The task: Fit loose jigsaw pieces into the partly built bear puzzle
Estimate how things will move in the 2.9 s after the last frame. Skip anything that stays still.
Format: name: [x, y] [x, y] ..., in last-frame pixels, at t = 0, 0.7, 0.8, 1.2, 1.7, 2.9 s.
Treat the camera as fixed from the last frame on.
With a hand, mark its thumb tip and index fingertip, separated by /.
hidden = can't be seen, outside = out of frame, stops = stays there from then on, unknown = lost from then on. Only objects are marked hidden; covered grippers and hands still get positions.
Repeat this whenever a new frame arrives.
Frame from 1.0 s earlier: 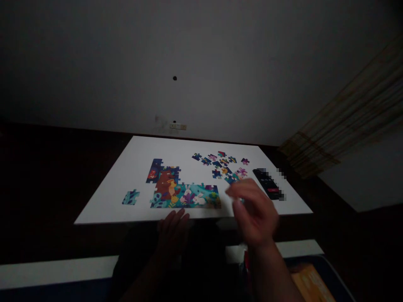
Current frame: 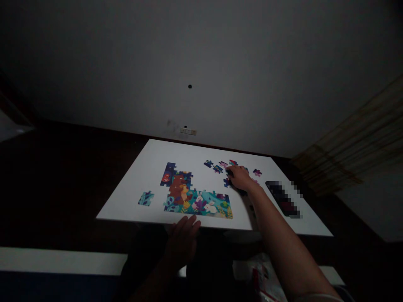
dark blue jigsaw piece: [229, 172] [232, 173] [233, 173] [196, 172] [179, 171] [197, 169]
right hand: [230, 176]/[226, 169] [231, 177]/[229, 170] [231, 176]/[229, 168] [197, 168]/[194, 164] [179, 165]/[176, 163] [199, 166]/[199, 164]

